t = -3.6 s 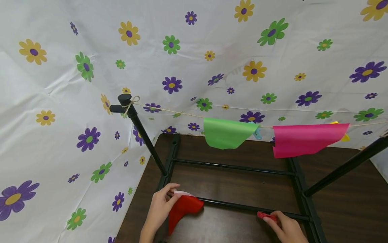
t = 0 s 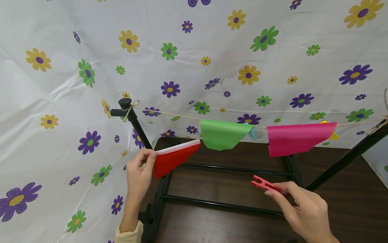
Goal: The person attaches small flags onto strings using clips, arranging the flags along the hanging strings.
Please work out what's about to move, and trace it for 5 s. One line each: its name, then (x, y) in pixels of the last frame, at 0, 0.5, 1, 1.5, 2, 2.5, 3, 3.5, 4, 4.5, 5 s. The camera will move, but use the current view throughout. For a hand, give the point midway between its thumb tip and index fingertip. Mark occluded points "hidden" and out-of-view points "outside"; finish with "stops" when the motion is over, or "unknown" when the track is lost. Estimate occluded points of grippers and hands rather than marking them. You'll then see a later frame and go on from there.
red flag with white edge: (174, 157) (172, 149) (168, 147) (168, 143) (167, 138) (167, 133) (168, 130) (168, 128) (170, 125) stops
red clothespin: (265, 184) (260, 176) (254, 167) (255, 158) (251, 153) (249, 147) (235, 134) (221, 124) (210, 118) (204, 117) (201, 115)
left hand: (157, 153) (153, 142) (149, 136) (147, 130) (146, 125) (145, 119) (148, 115) (150, 111) (150, 108) (152, 105) (150, 104)
right hand: (276, 194) (275, 187) (269, 177) (271, 169) (269, 162) (265, 154) (252, 141) (236, 128) (224, 121) (217, 118) (214, 118)

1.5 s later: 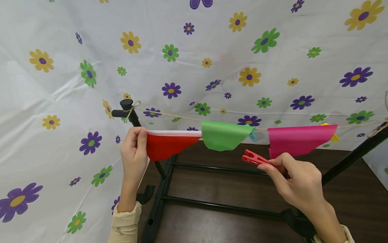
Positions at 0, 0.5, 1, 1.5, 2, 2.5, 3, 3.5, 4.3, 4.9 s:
red flag with white edge: (169, 144) (168, 139) (168, 134) (169, 131) (169, 129) (171, 126) stops
red clothespin: (256, 159) (252, 154) (250, 149) (236, 135) (222, 126) (211, 120) (206, 118) (202, 116) (198, 121) (195, 123)
left hand: (148, 130) (147, 126) (147, 120) (149, 116) (151, 112) (151, 109) (153, 106) (152, 105) (153, 106) (155, 109)
right hand: (272, 170) (270, 164) (266, 155) (253, 142) (237, 130) (225, 123) (218, 119) (215, 119) (209, 121) (205, 123)

